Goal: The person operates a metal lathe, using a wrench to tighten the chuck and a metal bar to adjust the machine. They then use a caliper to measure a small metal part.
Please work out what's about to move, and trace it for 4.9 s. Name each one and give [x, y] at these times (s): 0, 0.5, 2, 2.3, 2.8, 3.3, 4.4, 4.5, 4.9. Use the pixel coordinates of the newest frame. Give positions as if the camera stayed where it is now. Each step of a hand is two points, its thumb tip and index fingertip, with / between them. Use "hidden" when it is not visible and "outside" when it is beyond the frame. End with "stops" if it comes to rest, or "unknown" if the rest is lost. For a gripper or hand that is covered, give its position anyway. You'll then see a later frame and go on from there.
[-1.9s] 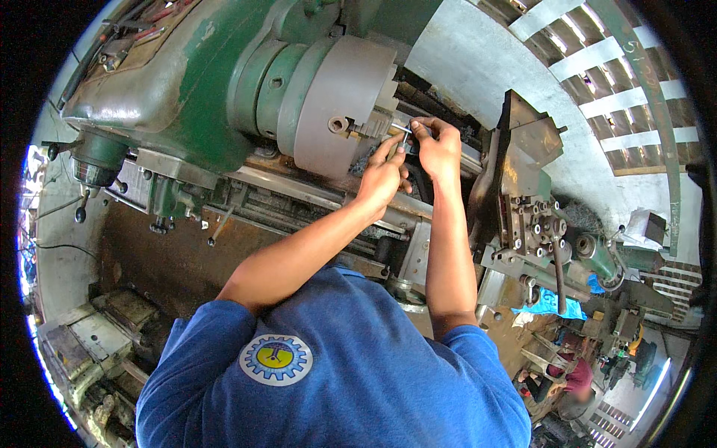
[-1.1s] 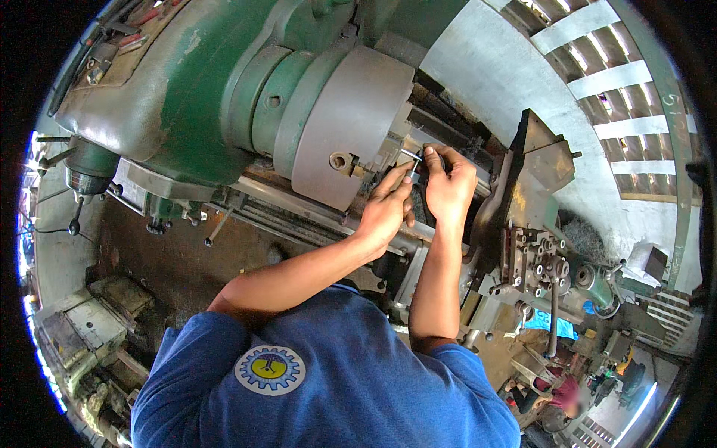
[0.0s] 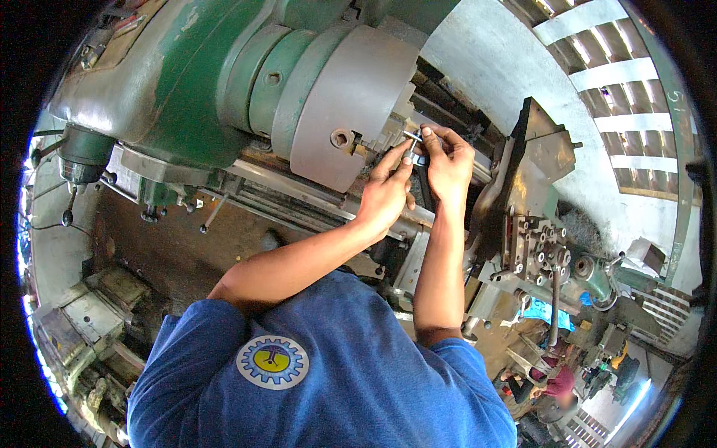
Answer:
micrometer caliper: [416, 157] [409, 153] [397, 143] [402, 146] [404, 146] [412, 152] [414, 154] [415, 154] [493, 203]
left hand: [409, 160]/[410, 143] [404, 155]/[405, 141] [389, 151]/[398, 162] [394, 154]/[402, 162] [398, 153]/[404, 162] [408, 157]/[411, 167] [409, 160]/[413, 170] [409, 160]/[413, 171] [481, 207]/[472, 216]
right hand: [425, 131]/[422, 129] [416, 126]/[412, 123] [413, 120]/[413, 121] [415, 120]/[416, 121] [419, 124]/[420, 123] [427, 127]/[427, 126] [429, 130]/[428, 128] [430, 130]/[430, 129] [523, 179]/[517, 166]

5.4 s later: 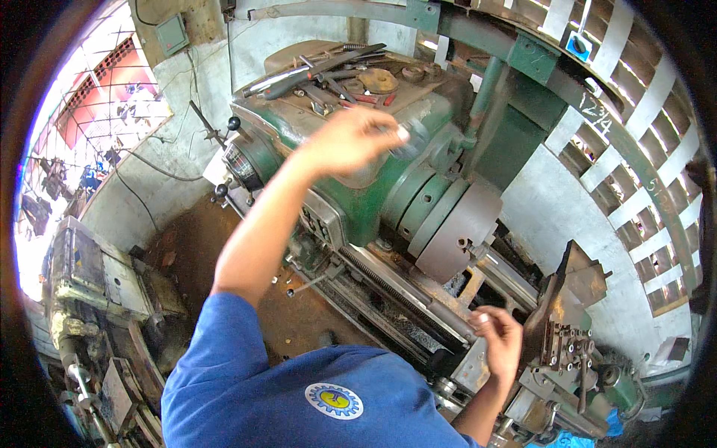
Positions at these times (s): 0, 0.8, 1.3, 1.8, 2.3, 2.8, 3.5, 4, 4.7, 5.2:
micrometer caliper: [406, 139] [354, 90] [335, 92] stops
flat file with black and red handle: [316, 69] [316, 69] [316, 69] [316, 69] [316, 69] [346, 59] hidden hidden hidden hidden
left hand: [407, 141]/[398, 144] [357, 98]/[349, 90] [258, 100]/[251, 111] [258, 107]/[255, 114] [260, 111]/[253, 116] [328, 88]/[346, 72] [354, 85]/[358, 81] [386, 111]/[389, 109] [366, 97]/[371, 101] [385, 67]/[388, 77]
right hand: [480, 317]/[478, 310] [428, 360]/[433, 350] [486, 185]/[507, 194] [476, 178]/[492, 189] [417, 291]/[446, 283] [403, 327]/[421, 316] [369, 357]/[377, 353] [360, 350]/[367, 350] [310, 384]/[314, 389] [306, 374]/[311, 378]

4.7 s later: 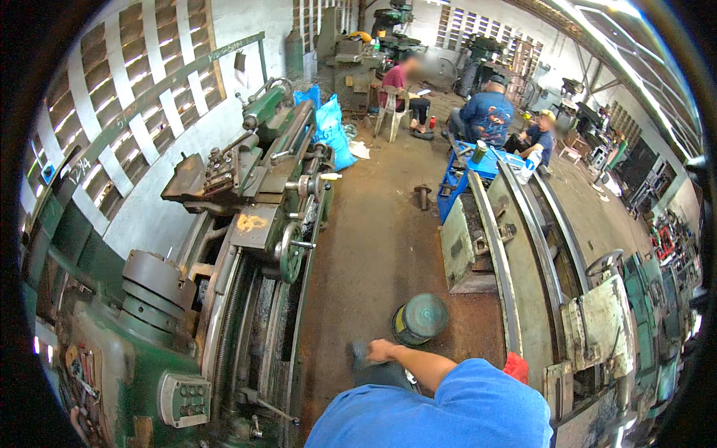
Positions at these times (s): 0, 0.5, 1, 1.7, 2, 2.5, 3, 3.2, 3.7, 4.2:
left hand: [87, 377]/[91, 377] [64, 359]/[71, 361] [68, 324]/[73, 335] [85, 381]/[81, 378] [88, 402]/[80, 394] [94, 404]/[74, 376] [94, 406]/[83, 392] [87, 406]/[80, 404] unknown
right hand: [366, 359]/[370, 354] [357, 367]/[360, 361] [378, 360]/[383, 355] [407, 340]/[411, 339] [396, 327]/[399, 323] [370, 339]/[377, 336] [332, 336]/[334, 334] [325, 333]/[326, 332] [214, 402]/[208, 394] unknown

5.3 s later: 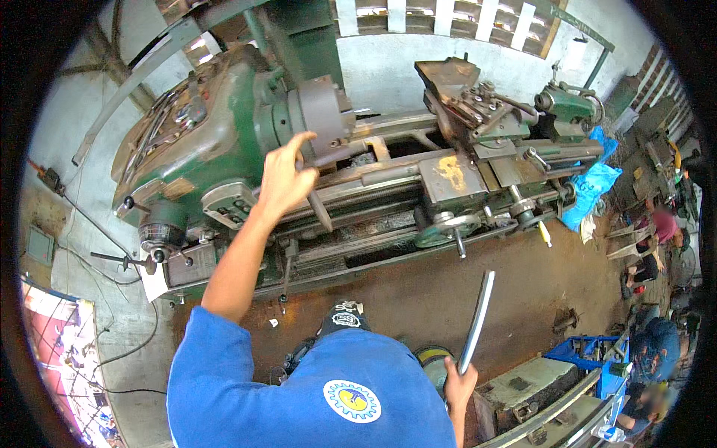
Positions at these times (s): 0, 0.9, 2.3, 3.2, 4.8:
T-handle chuck key: [309, 188] [308, 108] [312, 129] [295, 137] [290, 58]
shiny steel pipe: [475, 327] [449, 239] [459, 232] [451, 233] [430, 297]
left hand: [305, 171]/[308, 134] [304, 107]/[303, 89] [305, 130]/[304, 107] [293, 136]/[297, 123] [294, 55]/[298, 48]
right hand: [447, 358]/[455, 371] [459, 276]/[469, 280] [476, 266]/[484, 266] [471, 268]/[481, 269] [409, 312]/[414, 310]

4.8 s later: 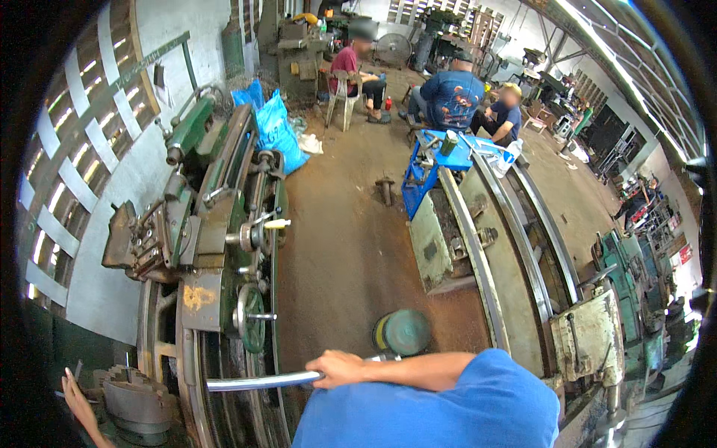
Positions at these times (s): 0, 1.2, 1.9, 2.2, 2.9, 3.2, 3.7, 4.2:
T-handle chuck key: [73, 383] [72, 339] [80, 368] [78, 371] [79, 371] [77, 372] [82, 392] [94, 398]
shiny steel pipe: [297, 379] [185, 353] [143, 291] [133, 298] [121, 293] [100, 296] [87, 170] [234, 201]
left hand: [71, 379]/[65, 370] [62, 339]/[59, 337] [69, 354]/[73, 356] [71, 359]/[76, 362] [66, 353]/[73, 355] [59, 372]/[72, 384] [73, 396]/[87, 417] [74, 386]/[76, 392]
right hand: [317, 385]/[316, 378] [206, 362]/[201, 347] [173, 293]/[172, 281] [161, 292]/[161, 283] [140, 287]/[137, 279] [122, 275]/[111, 266] [100, 152]/[94, 145] [263, 256]/[268, 239]

